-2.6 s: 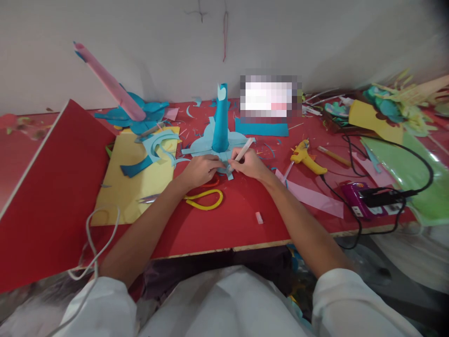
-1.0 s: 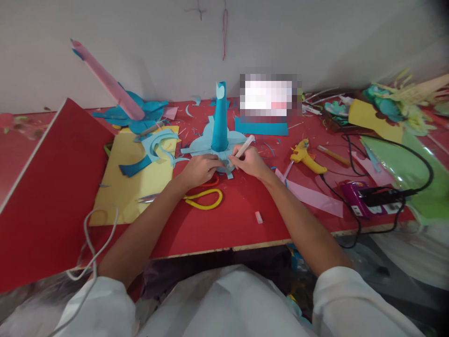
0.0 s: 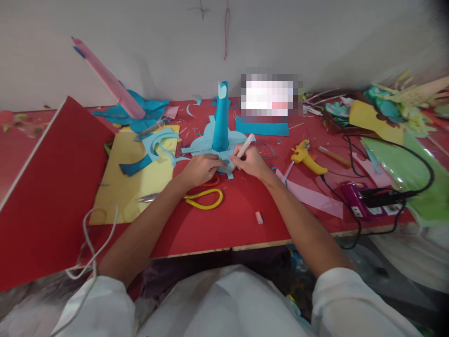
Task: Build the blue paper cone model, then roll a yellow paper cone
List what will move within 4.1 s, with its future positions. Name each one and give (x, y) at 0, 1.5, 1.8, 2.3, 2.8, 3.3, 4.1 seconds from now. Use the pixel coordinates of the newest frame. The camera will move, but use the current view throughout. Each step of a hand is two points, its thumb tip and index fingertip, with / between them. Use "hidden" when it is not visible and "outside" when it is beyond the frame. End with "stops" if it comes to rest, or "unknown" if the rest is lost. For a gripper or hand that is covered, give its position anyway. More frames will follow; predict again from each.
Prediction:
left hand: (214, 166)/(225, 168) (213, 165)/(225, 168) (211, 159)/(220, 162) (204, 154)/(211, 150) (206, 154)/(214, 151) (202, 150)/(209, 147) (213, 160)/(228, 151)
right hand: (228, 157)/(236, 162) (225, 158)/(235, 162) (229, 150)/(237, 159) (235, 142)/(232, 144) (227, 150)/(225, 143) (242, 141)/(240, 137) (232, 146)/(241, 132)

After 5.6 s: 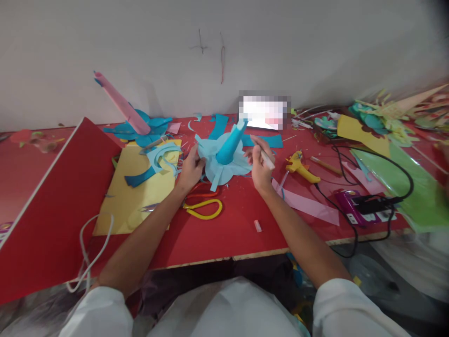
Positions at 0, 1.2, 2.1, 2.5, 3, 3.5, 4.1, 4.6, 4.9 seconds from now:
white pen: (266, 157) (247, 155) (240, 159) stops
right hand: (257, 146)/(250, 138) (233, 158)/(234, 159) (228, 165)/(231, 165) (231, 164)/(234, 164) (229, 164)/(232, 165) stops

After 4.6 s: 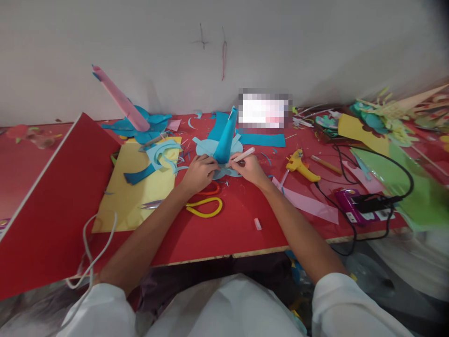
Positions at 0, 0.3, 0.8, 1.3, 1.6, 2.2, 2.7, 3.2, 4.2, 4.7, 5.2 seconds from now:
white pen: (241, 156) (242, 156) (241, 156) (242, 156) (251, 156) (241, 162) (242, 163) (253, 154) (242, 158) stops
left hand: (213, 169)/(220, 171) (212, 169)/(220, 171) (213, 169)/(220, 172) (212, 169)/(220, 171) (210, 162)/(219, 160) (212, 159)/(217, 148) (216, 163)/(213, 139) (215, 165)/(212, 140) (216, 170)/(222, 171) stops
right hand: (230, 161)/(229, 164) (230, 161)/(230, 164) (230, 161)/(230, 163) (229, 162)/(230, 165) (244, 147)/(239, 149) (232, 157)/(231, 155) (233, 156)/(229, 155) (237, 152)/(233, 159) (226, 163)/(232, 164) stops

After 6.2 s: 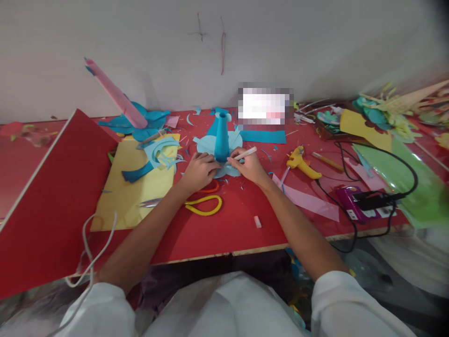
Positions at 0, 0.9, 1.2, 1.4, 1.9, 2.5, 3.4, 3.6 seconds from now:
white pen: (243, 155) (243, 153) (243, 154) (244, 153) (242, 155) (264, 149) (246, 158) (245, 155)
left hand: (215, 168)/(221, 169) (214, 168)/(221, 169) (214, 168)/(221, 169) (214, 168)/(221, 169) (215, 168)/(221, 169) (210, 162)/(219, 159) (209, 159)/(212, 138) (211, 159)/(214, 141)
right hand: (226, 159)/(232, 162) (228, 158)/(234, 163) (228, 158)/(233, 163) (228, 157)/(233, 162) (227, 159)/(232, 162) (248, 140)/(245, 145) (236, 149)/(232, 151) (235, 149)/(235, 147)

